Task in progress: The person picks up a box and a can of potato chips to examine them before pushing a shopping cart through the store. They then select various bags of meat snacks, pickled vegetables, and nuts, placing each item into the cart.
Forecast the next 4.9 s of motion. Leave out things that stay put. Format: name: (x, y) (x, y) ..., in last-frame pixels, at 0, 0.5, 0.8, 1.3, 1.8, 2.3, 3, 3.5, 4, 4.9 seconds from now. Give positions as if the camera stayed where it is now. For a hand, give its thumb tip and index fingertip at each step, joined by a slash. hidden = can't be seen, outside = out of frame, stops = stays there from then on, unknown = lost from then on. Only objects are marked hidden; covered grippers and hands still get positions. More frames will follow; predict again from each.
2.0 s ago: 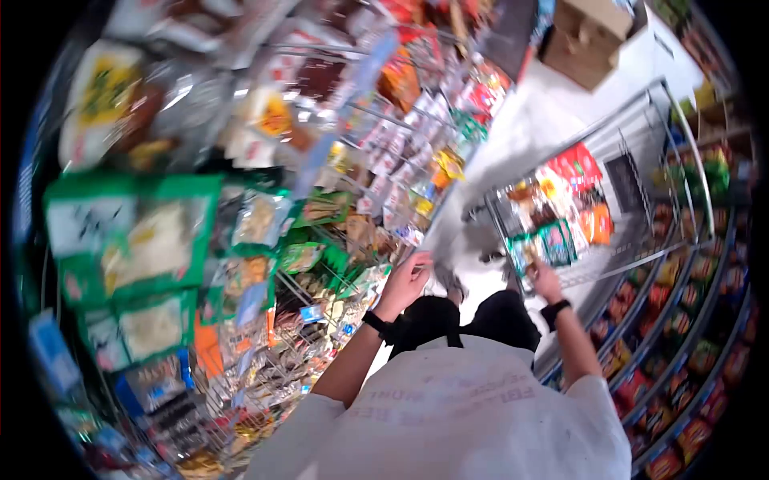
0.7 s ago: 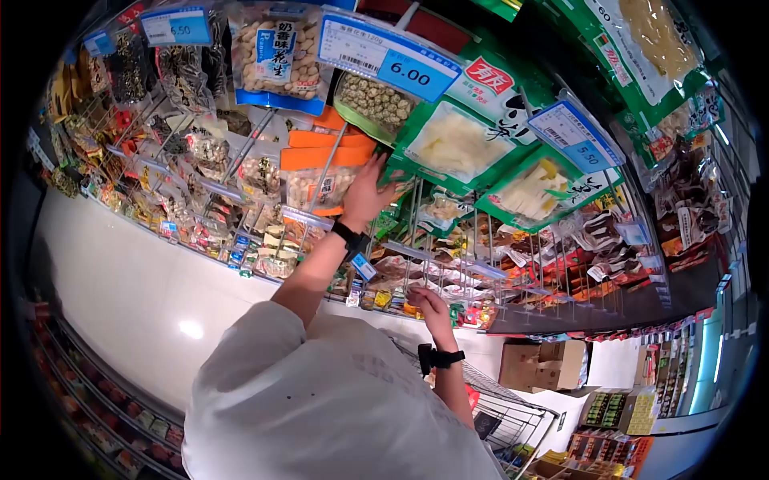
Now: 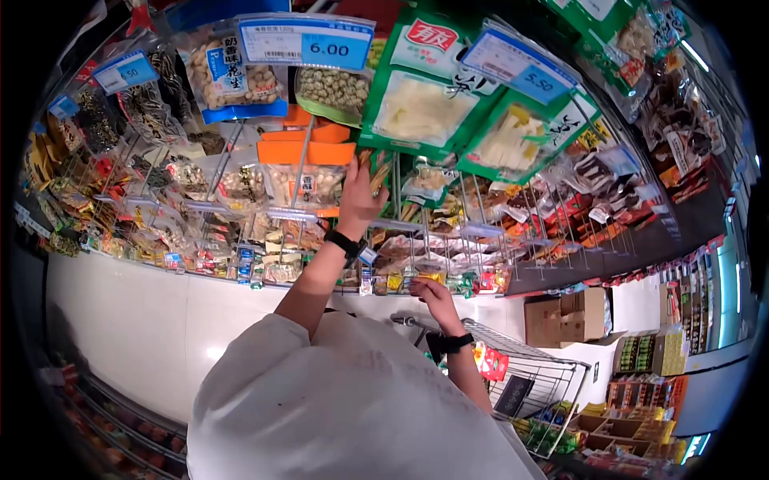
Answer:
wire shopping cart: (519, 382) (519, 382) (519, 382) (519, 382) (519, 382) (519, 382) (519, 382) (519, 382) (510, 384) (505, 370)
green bag of orange bamboo shoots: (377, 178) (371, 178) (379, 214) (370, 255) (416, 286) (470, 350) (434, 359) (416, 349) (409, 357) (424, 364)
left hand: (382, 181)/(368, 154) (373, 152)/(373, 149) (376, 184)/(377, 182) (377, 232)/(394, 237) (425, 281)/(428, 275) (482, 344)/(479, 345) (467, 352)/(463, 348) (446, 347)/(442, 342) (443, 355)/(441, 348) (403, 298)/(407, 298)
right hand: (420, 284)/(413, 278) (414, 282)/(407, 276) (424, 281)/(424, 266) (408, 271)/(402, 246) (458, 307)/(449, 294) (503, 369)/(502, 362) (476, 378)/(470, 379) (455, 373)/(448, 375) (436, 375)/(430, 378) (406, 378)/(418, 378)

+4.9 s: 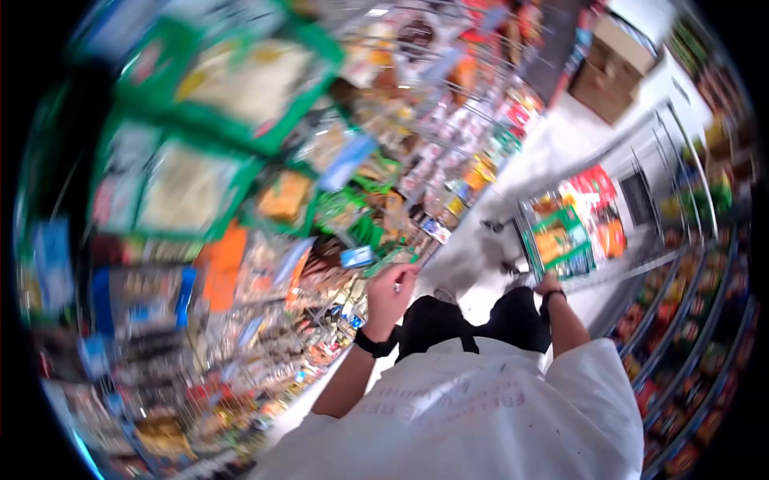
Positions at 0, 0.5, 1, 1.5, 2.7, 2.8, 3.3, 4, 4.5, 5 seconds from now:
wire shopping cart: (601, 210) (596, 242) (594, 270) stops
orange-trimmed peanut bags: (250, 266) (250, 266) (265, 261) (258, 264) (273, 254) (279, 250) (301, 275) (330, 328) (407, 319) (545, 285)
left hand: (411, 271)/(414, 266) (251, 304)/(232, 299) (241, 302)/(225, 297) (238, 302)/(219, 298) (252, 290)/(256, 288) (253, 286)/(262, 287) (256, 323)/(257, 311) (290, 359)/(296, 350) (388, 321)/(392, 314) (558, 270)/(547, 250)
right hand: (532, 287)/(544, 273) (512, 295)/(509, 294) (385, 264)/(380, 260) (305, 281)/(304, 279) (326, 276)/(322, 271) (329, 273)/(323, 269) (319, 270)/(317, 254) (332, 352)/(321, 309) (428, 345)/(431, 310) (570, 293)/(567, 285)

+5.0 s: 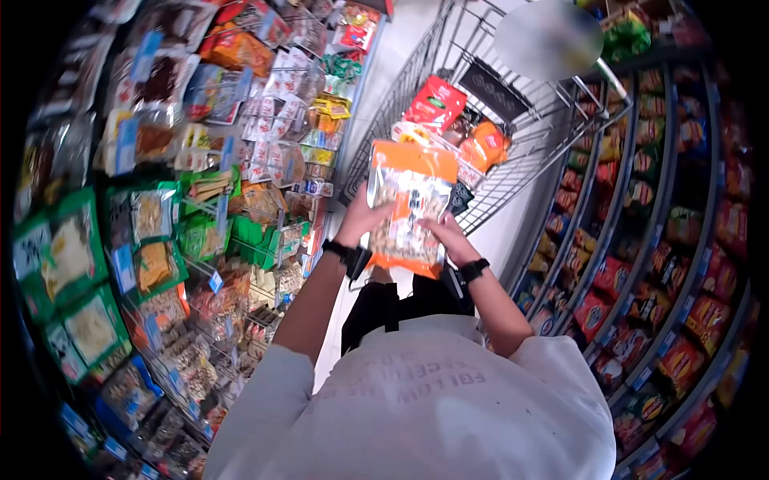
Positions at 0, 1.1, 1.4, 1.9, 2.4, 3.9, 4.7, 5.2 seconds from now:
wire shopping cart: (478, 126) (473, 137) (467, 133) (450, 161) (445, 198) (425, 221) (429, 214) (429, 214)
orange-trimmed peanut bags: (410, 208) (376, 258) stops
clear bag of white peanuts: (188, 364) (188, 364) (188, 364) (188, 364) (188, 364) (188, 364) (187, 363) (213, 402)
left hand: (392, 200)/(376, 181) (308, 308)/(311, 297) outside outside outside outside (240, 423)/(244, 422) (225, 415)/(219, 408)
right hand: (419, 219)/(418, 207) (383, 250)/(394, 250) (392, 255)/(401, 244) (396, 265)/(402, 258) (393, 292)/(404, 283) (398, 303)/(404, 301) (188, 373)/(178, 347) (212, 409)/(207, 395)

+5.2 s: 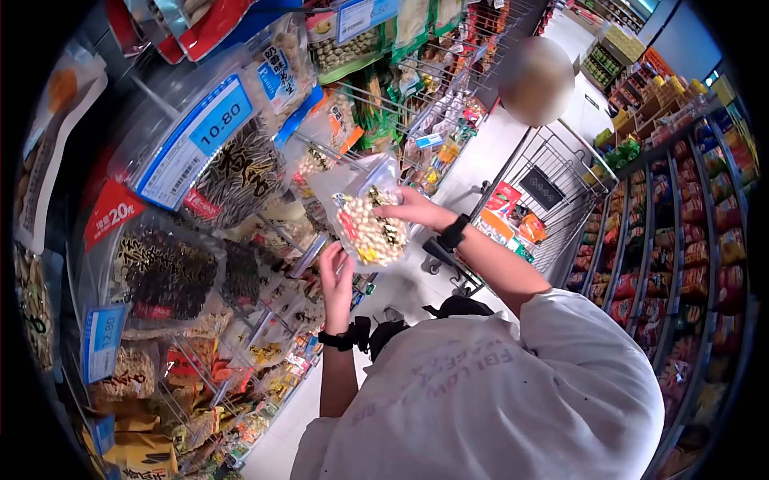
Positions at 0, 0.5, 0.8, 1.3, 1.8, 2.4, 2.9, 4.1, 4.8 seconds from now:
clear bag of white peanuts: (365, 216) (424, 250) (486, 236) (537, 224) stops
clear bag of white peanuts: (312, 164) (312, 164) (312, 164) (312, 164) (312, 164) (312, 164) (312, 164) (316, 166) (445, 245)
left hand: (351, 256)/(344, 245) (415, 277)/(398, 257) (477, 254)/(465, 228) (536, 227)/(527, 215) (533, 232)/(533, 213) (516, 227)/(509, 221) (349, 207)/(343, 200) (316, 161)/(306, 163) (414, 235)/(412, 234)
right hand: (377, 210)/(370, 199) (444, 250)/(440, 255) (504, 236)/(495, 252) (571, 272)/(566, 275) (564, 371)/(558, 373) (562, 302)/(559, 303) (462, 220)/(451, 218) (476, 230)/(466, 233) (464, 237)/(448, 229)

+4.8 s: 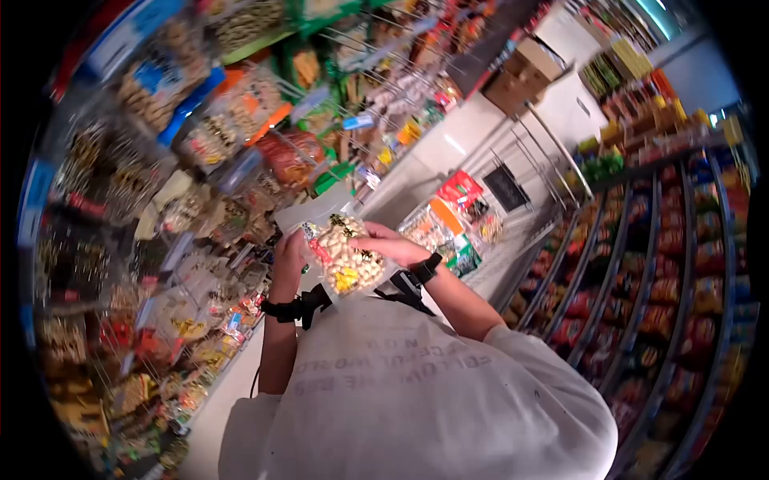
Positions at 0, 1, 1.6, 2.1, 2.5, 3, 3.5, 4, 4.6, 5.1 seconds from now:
wire shopping cart: (487, 210) (498, 208) (498, 200) (477, 195) (486, 186) stops
clear bag of white peanuts: (335, 246) (503, 222) (495, 210) stops
cream-topped peanut bags: (174, 208) (174, 208) (174, 208) (174, 208) (174, 208) (181, 219) (192, 219) (231, 254) (251, 278) (330, 255)
left hand: (303, 231)/(307, 228) (504, 222)/(502, 216) (490, 230)/(489, 225) (350, 234)/(352, 230) (186, 263)/(174, 254) (158, 218)/(153, 212) (160, 225)/(162, 218) (173, 261)/(180, 251) (191, 267)/(199, 269) (311, 234)/(320, 223)
right hand: (353, 240)/(344, 228) (513, 248)/(513, 250) (516, 238)/(514, 242) (472, 257)/(486, 259) (379, 258)/(378, 257) (251, 222)/(246, 220) (252, 228)/(246, 204) (220, 265)/(223, 216) (244, 290)/(250, 239) (352, 256)/(360, 241)

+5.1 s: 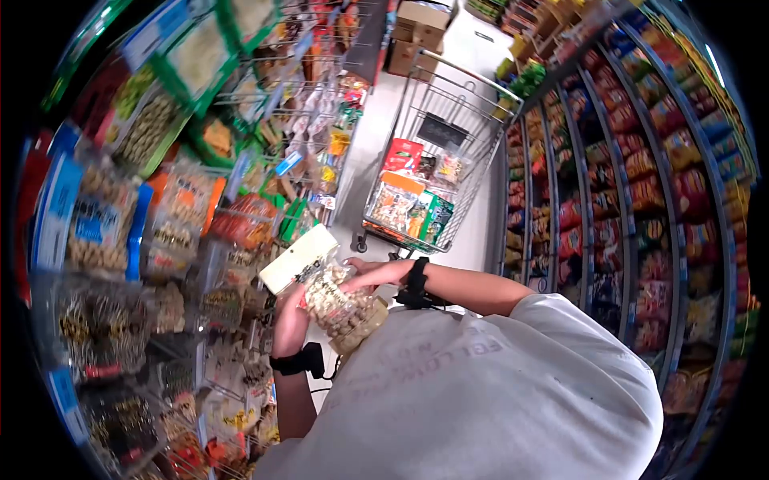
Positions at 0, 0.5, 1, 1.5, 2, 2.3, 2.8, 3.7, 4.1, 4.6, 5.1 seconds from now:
wire shopping cart: (433, 162) (433, 162) (433, 162) (433, 162) (440, 159) (443, 156) (446, 150) (426, 186) (440, 219) (430, 252) (422, 252)
cream-topped peanut bags: (327, 292) (394, 228) (398, 173) (396, 188) (403, 189) (407, 190) (413, 193) stops
left hand: (301, 285)/(304, 271) (424, 199)/(413, 194) (427, 146)/(416, 143) (429, 157)/(420, 157) (439, 172)/(433, 155) (456, 171)/(444, 159) (432, 199)/(427, 196) (264, 401)/(258, 396) (237, 425)/(218, 422) (184, 412)/(172, 405) (159, 388)/(155, 384)
right hand: (346, 286)/(346, 266) (439, 189)/(429, 194) (434, 147)/(440, 155) (448, 167)/(448, 164) (468, 187)/(469, 183) (467, 187)/(469, 184) (466, 182)/(468, 180) (413, 272)/(416, 254) (441, 315)/(444, 294) (442, 317)/(446, 311) (431, 377)/(432, 369)

